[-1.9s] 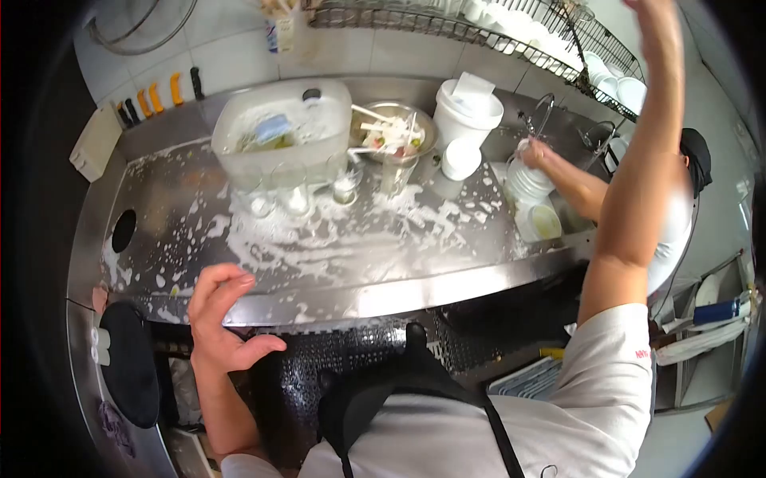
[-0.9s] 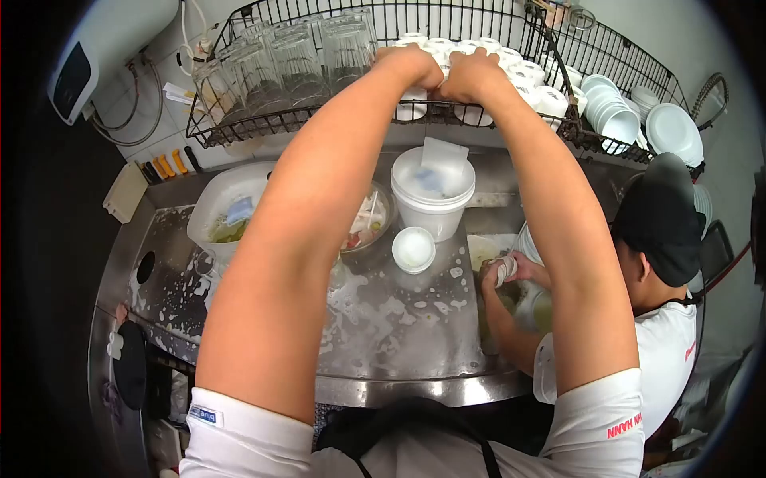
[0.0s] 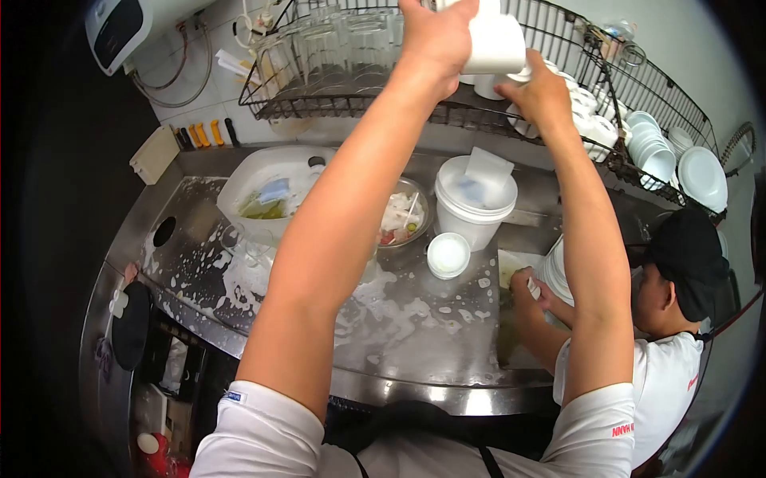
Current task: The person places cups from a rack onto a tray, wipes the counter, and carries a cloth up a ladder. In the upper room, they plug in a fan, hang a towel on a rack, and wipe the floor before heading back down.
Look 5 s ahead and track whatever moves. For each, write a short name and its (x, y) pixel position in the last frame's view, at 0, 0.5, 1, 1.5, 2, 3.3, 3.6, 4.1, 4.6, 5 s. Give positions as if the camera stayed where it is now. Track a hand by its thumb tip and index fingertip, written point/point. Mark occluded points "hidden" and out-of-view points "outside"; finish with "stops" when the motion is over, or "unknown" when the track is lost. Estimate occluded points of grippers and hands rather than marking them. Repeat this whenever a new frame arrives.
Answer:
pair of white cups: (481, 31) (169, 261) (124, 343) (117, 328) hidden hidden (115, 327) stops
pair of white cups: (522, 90) (523, 66) (146, 185) (126, 301) hidden hidden (127, 301) stops
pair of white cups: hidden hidden hidden hidden hidden (461, 68) (469, 70) (466, 74) (491, 82) (497, 38)
pair of white cups: hidden hidden hidden hidden hidden (537, 99) (546, 99) (551, 101) (542, 84) (540, 76)
left hand: outside (146, 266)/(165, 239) (114, 336)/(120, 336) (117, 319)/(107, 320) (100, 264)/(89, 256) (502, 88)/(483, 61) (507, 102)/(490, 67) (504, 105)/(480, 71) (513, 109)/(496, 82) (528, 105)/(513, 41)
right hand: (501, 88)/(527, 58) (506, 79)/(532, 51) (137, 207)/(137, 167) (126, 310)/(118, 293) (107, 284)/(104, 255) (512, 95)/(525, 64) (524, 102)/(534, 66) (531, 98)/(536, 75) (514, 83)/(527, 73) (520, 84)/(527, 70)

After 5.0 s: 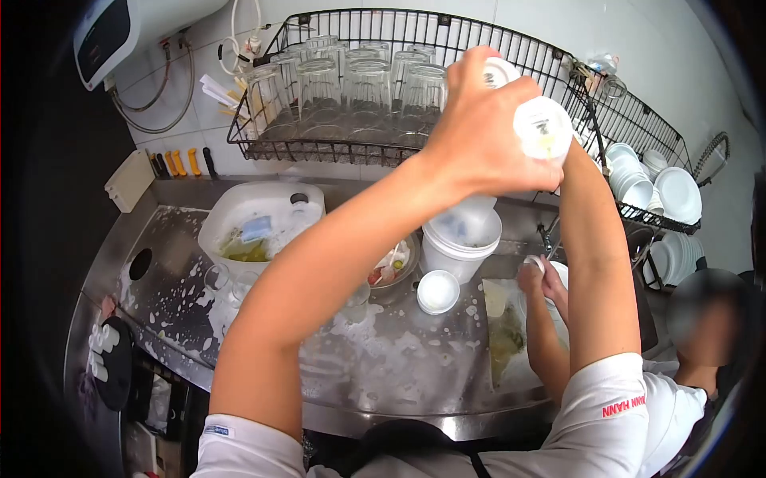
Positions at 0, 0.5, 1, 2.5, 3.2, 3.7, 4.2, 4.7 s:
pair of white cups: (524, 105) (191, 326) (142, 406) (98, 380) stops
pair of white cups: (529, 116) (526, 105) hidden (104, 357) stops
left hand: (543, 169)/(533, 104) (157, 357)/(174, 295) (130, 405)/(136, 390) (108, 403)/(97, 395) (155, 407)/(163, 407) (188, 457)/(189, 448) (218, 433)/(211, 406) (569, 192)/(555, 143)
right hand: (508, 124)/(514, 108) (520, 83)/(534, 86) outside (105, 381)/(97, 356) (142, 400)/(145, 381) (146, 440)/(139, 423) (356, 258)/(372, 205) (568, 151)/(569, 131)

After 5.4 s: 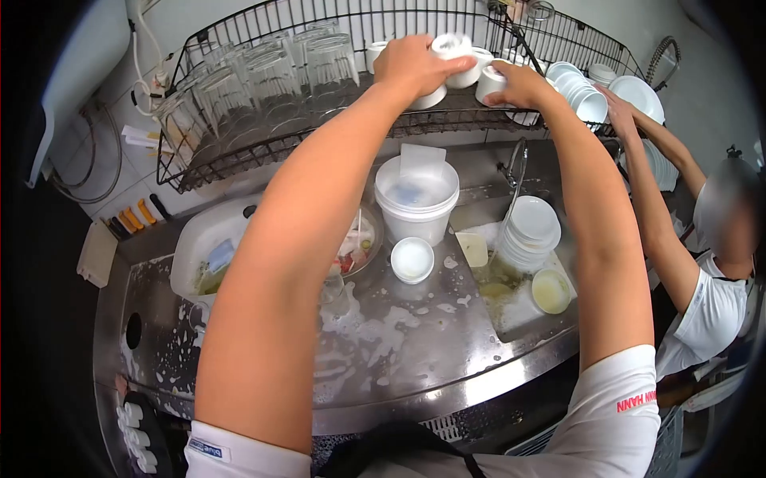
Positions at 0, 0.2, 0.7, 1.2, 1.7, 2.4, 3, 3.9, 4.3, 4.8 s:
pair of white cups: (438, 72) (436, 35) (204, 382) (151, 442) (148, 441) hidden hidden hidden hidden (150, 444)
pair of white cups: (503, 93) (503, 77) (340, 46) (128, 410) (136, 418) hidden hidden hidden hidden (139, 419)
pair of white cups: hidden hidden hidden hidden hidden hidden (401, 59) (433, 56) (353, 35) (143, 449)
pair of white cups: hidden hidden hidden hidden hidden hidden (482, 72) (485, 63) (277, 186) (119, 370)
left hand: (474, 67)/(435, 58) outside/(432, 7) (156, 382)/(177, 365) (150, 442)/(143, 444) (146, 440)/(131, 439) (180, 417)/(138, 382) (437, 71)/(412, 44) (452, 64)/(423, 45) outside (145, 449)/(138, 441)
right hand: (486, 102)/(495, 67) (483, 72)/(504, 45) (326, 21)/(313, 39) (119, 421)/(111, 397) (134, 432)/(125, 415) (240, 92)/(272, 34) (468, 72)/(487, 53) (466, 58)/(493, 47) (429, 10)/outside (109, 411)/(94, 384)

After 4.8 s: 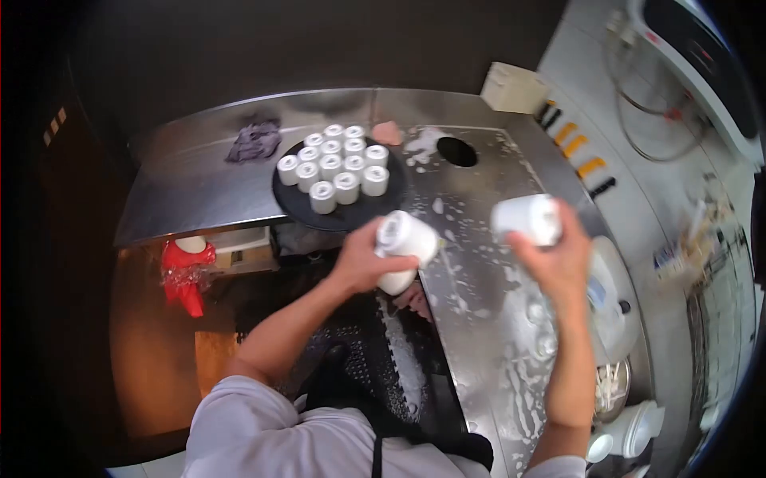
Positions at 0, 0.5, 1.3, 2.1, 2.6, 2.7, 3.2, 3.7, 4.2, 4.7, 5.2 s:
pair of white cups: (403, 250) (293, 182) (294, 184) (306, 169) (306, 169) (306, 169) hidden hidden hidden hidden hidden
pair of white cups: (527, 221) (367, 207) (362, 203) (364, 201) (364, 201) (364, 201) hidden hidden hidden hidden hidden
left hand: (414, 262)/(405, 231) (292, 199)/(298, 179) (292, 206)/(300, 172) (355, 321)/(365, 313) (340, 365)/(360, 356) (332, 377)/(353, 370) (271, 315)/(278, 305) (296, 354)/(305, 347) (283, 316)/(285, 308) (286, 327)/(290, 321) (274, 320)/(278, 312)
right hand: (512, 233)/(542, 201) (349, 209)/(352, 180) (332, 198)/(354, 171) (352, 336)/(366, 321) (353, 414)/(369, 421) (333, 424)/(349, 432) (229, 418)/(230, 423) (237, 423)/(237, 424) (233, 417)/(233, 417) (238, 428)/(237, 428) (315, 448)/(319, 448)

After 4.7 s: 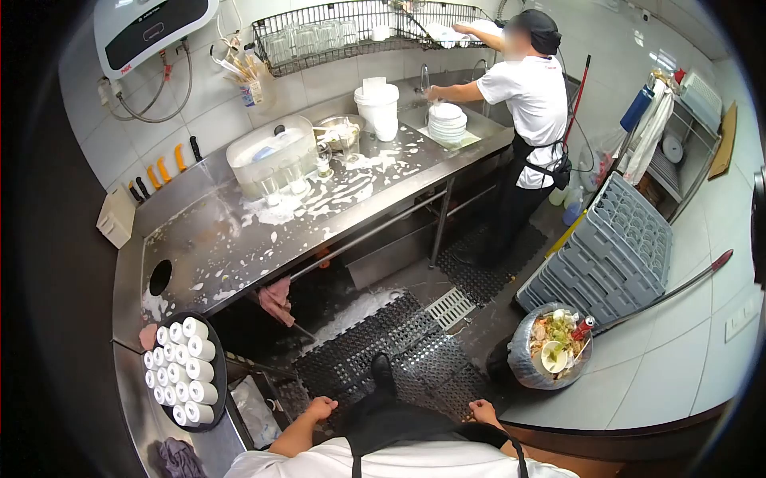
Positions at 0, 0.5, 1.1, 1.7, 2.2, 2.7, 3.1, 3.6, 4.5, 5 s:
single white cup: hidden hidden hidden (426, 31) (435, 5) (427, 9) (399, 31) (402, 21) (386, 29) (359, 61)
pair of white cups: (382, 32) (382, 32) (382, 32) (382, 32) (383, 33) (375, 36) (376, 22) (385, 20) (363, 38) (359, 69)
three white cups: hidden hidden hidden hidden (430, 22) (430, 22) (430, 22) (430, 22) (413, 33) (413, 34)
left hand: (338, 404)/(333, 404) (338, 417)/(332, 419) (363, 268)/(363, 273) (420, 65)/(416, 60) (396, 24)/(384, 16) (392, 29)/(374, 28) (376, 10)/(385, 16) (386, 9)/(397, 13) (371, 19)/(377, 17) (367, 50)/(352, 52)
right hand: (470, 404)/(473, 406) (430, 329)/(432, 328) (383, 139)/(382, 131) (433, 38)/(421, 30) (436, 9)/outside (428, 12)/(425, 2) (401, 34)/(395, 24) (403, 13)/(393, 17) (423, 38)/(406, 34) (421, 39)/(404, 34)

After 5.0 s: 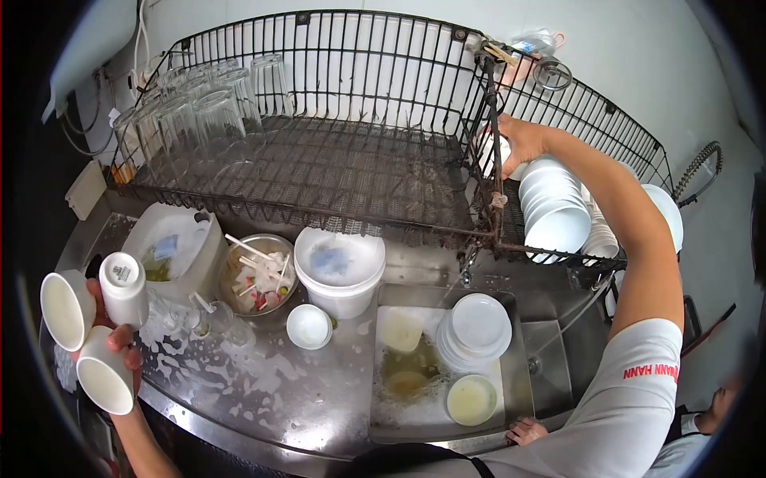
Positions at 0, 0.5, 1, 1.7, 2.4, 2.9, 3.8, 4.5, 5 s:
single white cup: (123, 289) (123, 299) (142, 291) (199, 298) (145, 424) hidden hidden hidden hidden
pair of white cups: (86, 342) (91, 348) (101, 342) (145, 341) (159, 453) hidden hidden hidden hidden
three white cups: (497, 153) (506, 149) (523, 120) (567, 105) (68, 244) (57, 345) (61, 305) stops
left hand: (71, 330)/(88, 282) (71, 338)/(84, 291) (81, 329)/(100, 280) (119, 342)/(157, 282) (115, 443)/(121, 428) unknown
right hand: (507, 181)/(479, 142) (511, 171)/(485, 130) (520, 140)/(510, 97) (570, 86)/(559, 85) (96, 194)/(90, 203) (56, 327)/(61, 334) (59, 294)/(61, 304) (54, 300)/(60, 311) (56, 303)/(62, 310)

